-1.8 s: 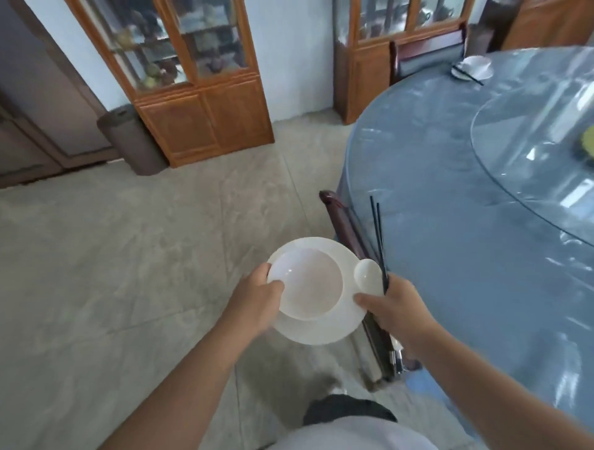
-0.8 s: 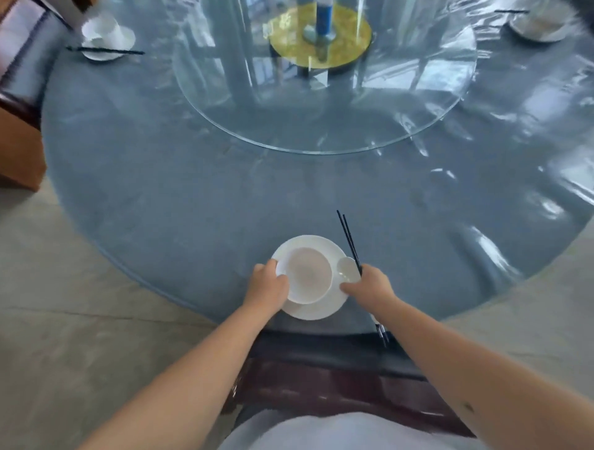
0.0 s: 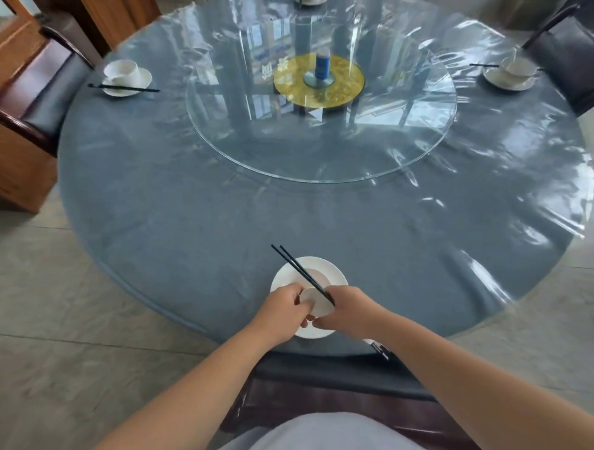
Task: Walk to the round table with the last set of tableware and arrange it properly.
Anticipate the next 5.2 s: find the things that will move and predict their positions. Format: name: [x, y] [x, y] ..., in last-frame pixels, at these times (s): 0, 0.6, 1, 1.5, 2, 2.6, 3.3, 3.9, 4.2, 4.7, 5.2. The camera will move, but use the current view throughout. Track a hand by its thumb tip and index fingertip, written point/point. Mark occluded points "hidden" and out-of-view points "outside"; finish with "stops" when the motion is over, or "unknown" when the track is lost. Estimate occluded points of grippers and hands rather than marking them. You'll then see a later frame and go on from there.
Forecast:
white plate: [310, 296] [309, 296] [311, 293] [313, 291] [313, 291] [313, 291] [316, 287] [323, 277] stops
small white bowl: [306, 292] [306, 292] [305, 290] [305, 288] [305, 288] [305, 288] [309, 286] [314, 274] [317, 273] stops
white soup spoon: [317, 302] [316, 297] [306, 289] [312, 286] [312, 286] [312, 286] [312, 286] [320, 275] [323, 273] [329, 273] [329, 273]
pair of black chopsticks: [328, 297] [352, 285] [346, 276] [364, 281] [359, 289] [338, 295] [344, 281] [344, 281] [344, 281] [344, 281] [346, 276]
left hand: [309, 299]/[311, 303] [276, 285]/[266, 279] [287, 288]/[285, 290] [342, 322]/[343, 320] [354, 327]/[360, 336] [300, 324]/[301, 329] [286, 283]/[291, 285] [312, 287]/[282, 248] [317, 300]/[296, 245] [311, 314]/[277, 267] [319, 308]/[312, 261]
right hand: [312, 321]/[323, 314] [334, 295]/[338, 297] [325, 283]/[341, 287] [357, 270]/[351, 279] [352, 309]/[348, 316] [334, 322]/[344, 325] [355, 294]/[354, 296] [352, 273]/[356, 264] [350, 279]/[343, 268] [363, 321]/[366, 294] [339, 340]/[335, 297]

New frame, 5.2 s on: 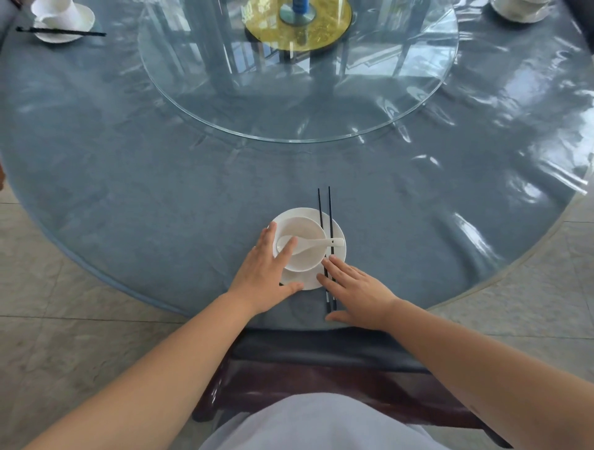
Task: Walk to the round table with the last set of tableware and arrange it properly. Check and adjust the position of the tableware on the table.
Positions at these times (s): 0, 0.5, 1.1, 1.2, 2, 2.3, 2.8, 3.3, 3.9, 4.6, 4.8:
left hand: [301, 283]/[292, 233] [303, 282]/[289, 233] [302, 281]/[287, 233] [299, 277]/[279, 230] [271, 248]/[283, 251] [273, 250]/[268, 242] [281, 255]/[271, 240] [205, 353]/[150, 324] outside outside outside
right hand: [324, 314]/[319, 270] [323, 312]/[319, 272] [324, 317]/[320, 275] [328, 315]/[326, 274] [345, 256]/[341, 266] [347, 260]/[344, 270] [351, 263]/[351, 268] [251, 353]/[240, 288] outside outside outside

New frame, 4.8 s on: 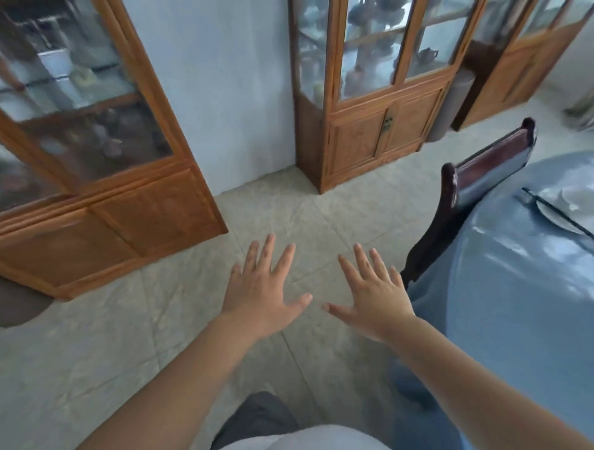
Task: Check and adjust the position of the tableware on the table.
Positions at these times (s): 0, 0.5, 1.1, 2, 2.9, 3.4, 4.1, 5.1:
small white bowl: [581, 201] [581, 201] [581, 201] [581, 201] [590, 193] [591, 188] [585, 189] [590, 182]
left hand: [309, 293]/[288, 240] [339, 150]/[338, 120] [409, 89]/[416, 69] [532, 127]/[571, 130] outside/[590, 200] outside/[589, 200] [565, 188]/[586, 203] [548, 195]/outside
right hand: [322, 301]/[342, 251] [345, 163]/[372, 150] [417, 103]/[440, 93] [517, 152]/[542, 170] [520, 185]/[542, 202] [512, 192]/[537, 205] [504, 195]/[527, 206] [546, 210]/[565, 232]

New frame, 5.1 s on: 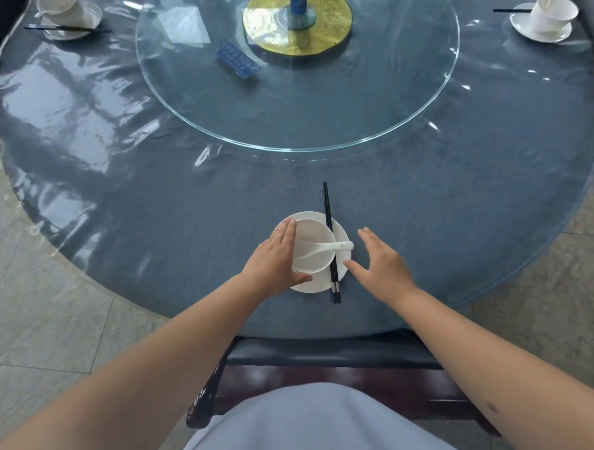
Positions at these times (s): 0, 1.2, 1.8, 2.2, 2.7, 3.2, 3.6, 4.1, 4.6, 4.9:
left hand: [310, 275]/[290, 216] outside outside outside outside outside outside outside outside outside
right hand: [346, 262]/[360, 230] outside/[3, 411] outside outside outside outside outside outside outside outside

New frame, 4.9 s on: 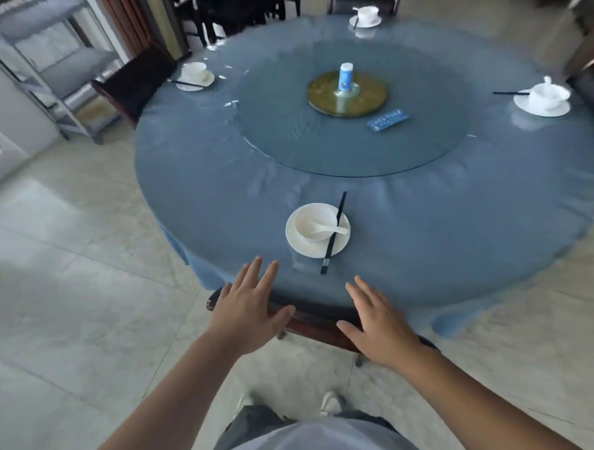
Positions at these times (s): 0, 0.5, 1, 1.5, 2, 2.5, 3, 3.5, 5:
left hand: [292, 305]/[275, 257] [278, 286]/[280, 243] [274, 275]/[278, 237] [300, 247]/[290, 214] [309, 240]/[306, 202] [297, 211]/[284, 211] [283, 231]/[291, 229] [297, 219]/[287, 211] [322, 249]/[319, 205]
right hand: [339, 320]/[349, 282] [318, 300]/[343, 266] [313, 300]/[338, 272] [337, 239]/[347, 238] [346, 231]/[344, 231] [356, 240]/[357, 243] [344, 243]/[341, 244] [344, 249]/[353, 243] [334, 277]/[337, 252]

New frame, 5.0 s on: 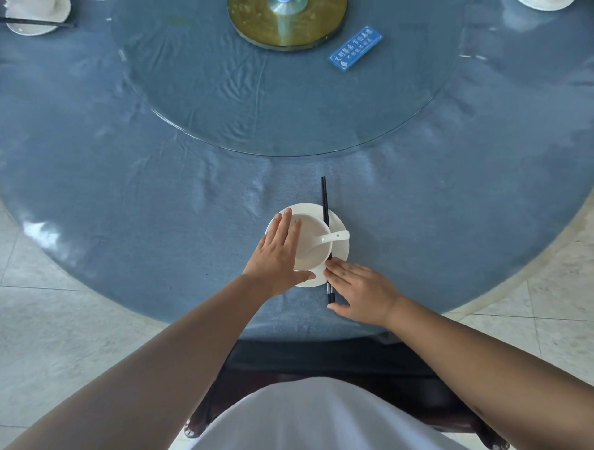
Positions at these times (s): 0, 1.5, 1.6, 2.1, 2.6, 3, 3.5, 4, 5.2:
left hand: [312, 276]/[296, 216] [299, 308]/[264, 247] [285, 308]/[244, 248] outside outside outside outside outside outside
right hand: [334, 306]/[331, 272] [318, 323]/[340, 248] [301, 320]/[318, 241] outside outside outside outside outside outside

